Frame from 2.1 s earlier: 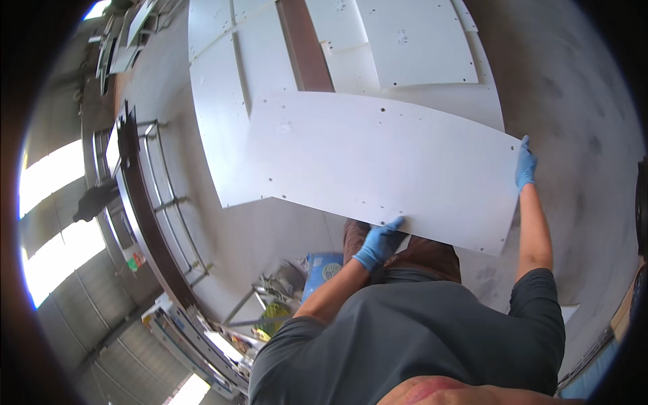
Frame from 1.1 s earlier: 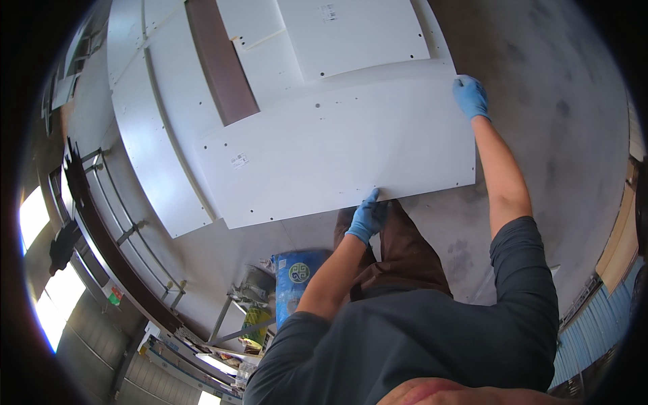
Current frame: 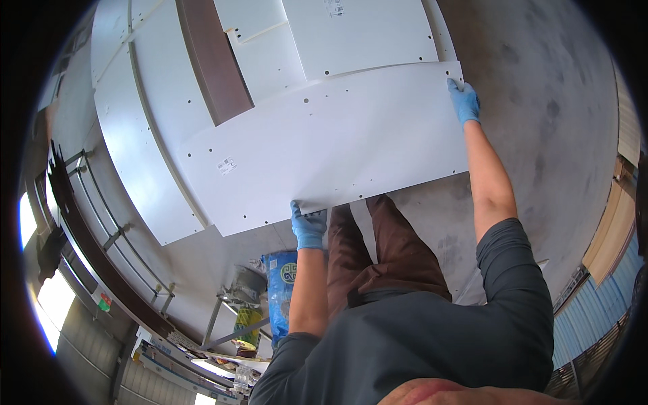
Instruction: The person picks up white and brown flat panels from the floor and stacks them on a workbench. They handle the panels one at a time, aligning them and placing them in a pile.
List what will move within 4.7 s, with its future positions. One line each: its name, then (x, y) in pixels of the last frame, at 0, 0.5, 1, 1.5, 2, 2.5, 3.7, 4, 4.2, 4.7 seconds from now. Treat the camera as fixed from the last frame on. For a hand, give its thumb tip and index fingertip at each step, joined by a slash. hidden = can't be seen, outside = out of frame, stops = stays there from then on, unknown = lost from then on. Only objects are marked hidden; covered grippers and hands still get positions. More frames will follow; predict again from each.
long white drilled panel: (324, 147) (324, 148) (321, 146) (321, 146) (321, 141) (318, 138) (274, 188) (232, 233) (240, 260) (287, 326)
long white drilled panel: (359, 30) (351, 3) outside outside stops
left hand: (292, 201)/(302, 194) (291, 200)/(303, 193) (292, 201)/(304, 195) (292, 201)/(303, 194) (299, 196)/(308, 192) (298, 194)/(308, 189) (271, 253)/(271, 242) (244, 293)/(244, 283) (262, 317)/(260, 306) (323, 348)/(320, 343)
right hand: (447, 80)/(456, 86) (417, 64)/(439, 42) (418, 26)/(431, 11) (454, 83)/(458, 90) (458, 73)/(460, 77) (457, 73)/(460, 78) (458, 100)/(456, 107) (387, 95)/(389, 99) (325, 91)/(331, 97) (240, 230)/(261, 227)

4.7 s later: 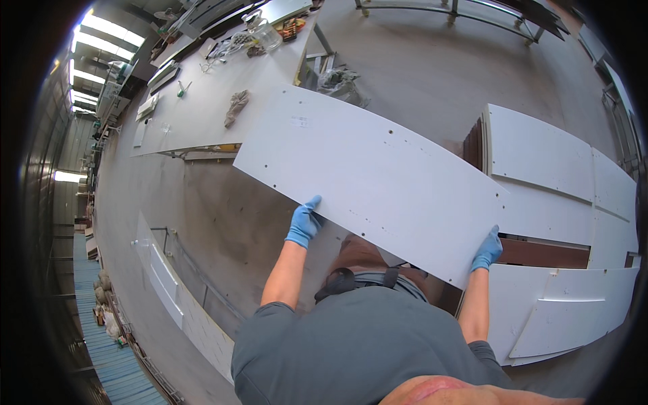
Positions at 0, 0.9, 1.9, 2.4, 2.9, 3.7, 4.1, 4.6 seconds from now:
long white drilled panel: (373, 177) (266, 106) (300, 95) stops
long white drilled panel: (562, 324) (562, 324) (562, 324) (553, 328) (550, 328) (506, 336) (509, 321) (504, 296)
left hand: (317, 197)/(321, 194) (230, 134)/(230, 138) (418, 228)/(418, 228) (434, 254)/(430, 253) (481, 247)/(474, 246) (521, 304)/(518, 301) (500, 289)/(497, 285) (474, 262)/(468, 261)
right hand: (497, 225)/(484, 234) (345, 97)/(344, 109) (483, 290)/(474, 291) (527, 319)/(525, 312) (519, 317)/(516, 313) (403, 331)/(396, 324) (381, 362)/(373, 354) (438, 379)/(429, 373)

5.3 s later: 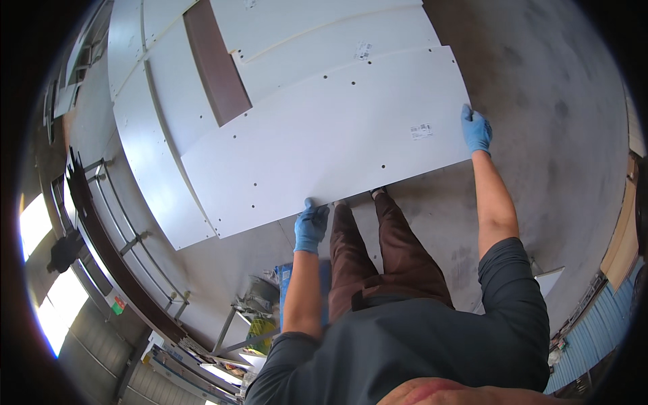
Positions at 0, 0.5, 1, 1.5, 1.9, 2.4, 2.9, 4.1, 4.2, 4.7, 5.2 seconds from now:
long white drilled panel: (329, 137) (301, 144) (303, 143) (306, 133) (305, 132) (316, 132) (299, 139) (297, 131) (303, 127) (345, 106) (339, 104)
left hand: (307, 201)/(313, 200) (307, 201)/(316, 205) (248, 219)/(255, 213) (243, 216)/(249, 209) (243, 216)/(249, 210) (240, 216)/(247, 211) (236, 221)/(244, 214) (226, 222)/(233, 218) (225, 213)/(226, 223) (397, 146)/(374, 102) (398, 149)/(373, 105)
right hand: (465, 105)/(469, 117) (459, 102)/(467, 113) (500, 99)/(500, 103) (460, 112)/(462, 116) (464, 109)/(460, 110) (466, 136)/(465, 138) (471, 134)/(465, 133) (468, 112)/(467, 116) (462, 111)/(460, 119) (451, 102)/(457, 101) (441, 75)/(440, 79)

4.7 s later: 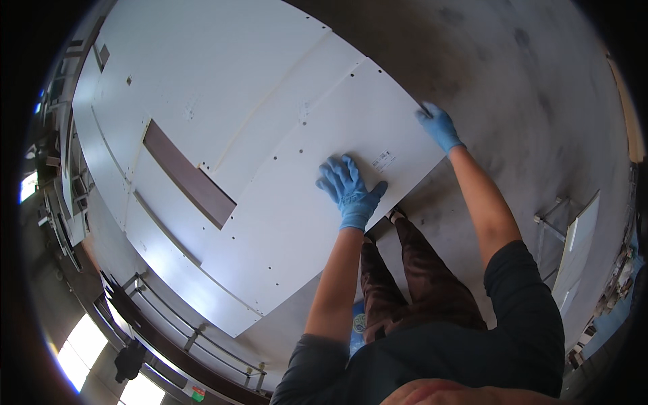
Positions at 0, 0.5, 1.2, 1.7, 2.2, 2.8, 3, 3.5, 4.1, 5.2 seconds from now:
long white drilled panel: (309, 192) (303, 194) (336, 191) (318, 211) (285, 232) (275, 285) stops
left hand: (383, 185)/(342, 156) (386, 186)/(344, 157) (380, 187)/(338, 156) (380, 183)/(339, 155) (268, 297)/(281, 291) (276, 304)/(289, 294) (328, 321)/(336, 313) (474, 298)/(480, 287) (496, 312)/(497, 302) (508, 352)/(507, 345)
right hand: (416, 110)/(422, 104) (394, 89)/(395, 92) (430, 127)/(445, 121) (440, 139)/(431, 143) (447, 123)/(446, 128) (366, 194)/(372, 166) (349, 240)/(333, 225) (371, 287)/(360, 277) (433, 355)/(428, 348) (463, 379)/(461, 376)

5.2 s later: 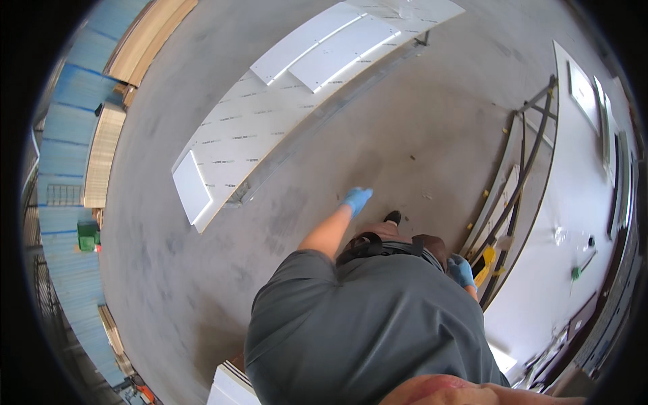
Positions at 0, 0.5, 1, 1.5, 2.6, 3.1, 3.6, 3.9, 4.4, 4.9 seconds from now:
small white panel: (191, 187) (191, 187) (191, 187) (191, 187) (190, 188) (183, 184) (151, 189) (131, 196) (151, 188) (223, 239)
left hand: (372, 189)/(365, 193) (372, 200)/(371, 206) (307, 261)/(307, 261) (220, 233)/(227, 236) (202, 213)/(205, 216) (188, 211)/(192, 214) (173, 228)/(176, 225) (149, 228)/(160, 220) (150, 218)/(161, 214) (197, 239)/(209, 239)
right hand: (449, 260)/(451, 257) (471, 184)/(474, 180) (364, 168)/(371, 170) (266, 174)/(270, 174) (222, 192)/(229, 188) (217, 177)/(222, 186) (172, 183)/(180, 185) (148, 202)/(155, 199) (186, 220)/(197, 221) (271, 293)/(269, 295)

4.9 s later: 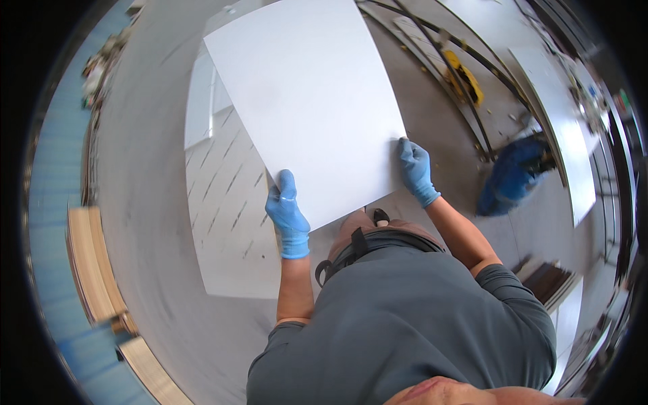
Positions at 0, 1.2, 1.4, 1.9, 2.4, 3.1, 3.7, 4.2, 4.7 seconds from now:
small white panel: (309, 106) (520, 124) (555, 159) (561, 206) (534, 216) (544, 270) (581, 319) (577, 337) (554, 358)
left hand: (284, 172)/(295, 176) (453, 124)/(438, 126) (492, 156)/(487, 135) (513, 181)/(524, 182) (518, 178)/(534, 167) (533, 208)/(521, 213) (578, 284)/(568, 289) (575, 313)/(569, 318) (561, 336)/(562, 337)
right hand: (400, 140)/(402, 160) (517, 107)/(534, 99) (573, 192)/(570, 182) (556, 234)/(566, 217) (554, 250)/(559, 236) (550, 300)/(548, 297) (552, 350)/(565, 338) (555, 345)/(551, 340) (521, 363)/(523, 364)

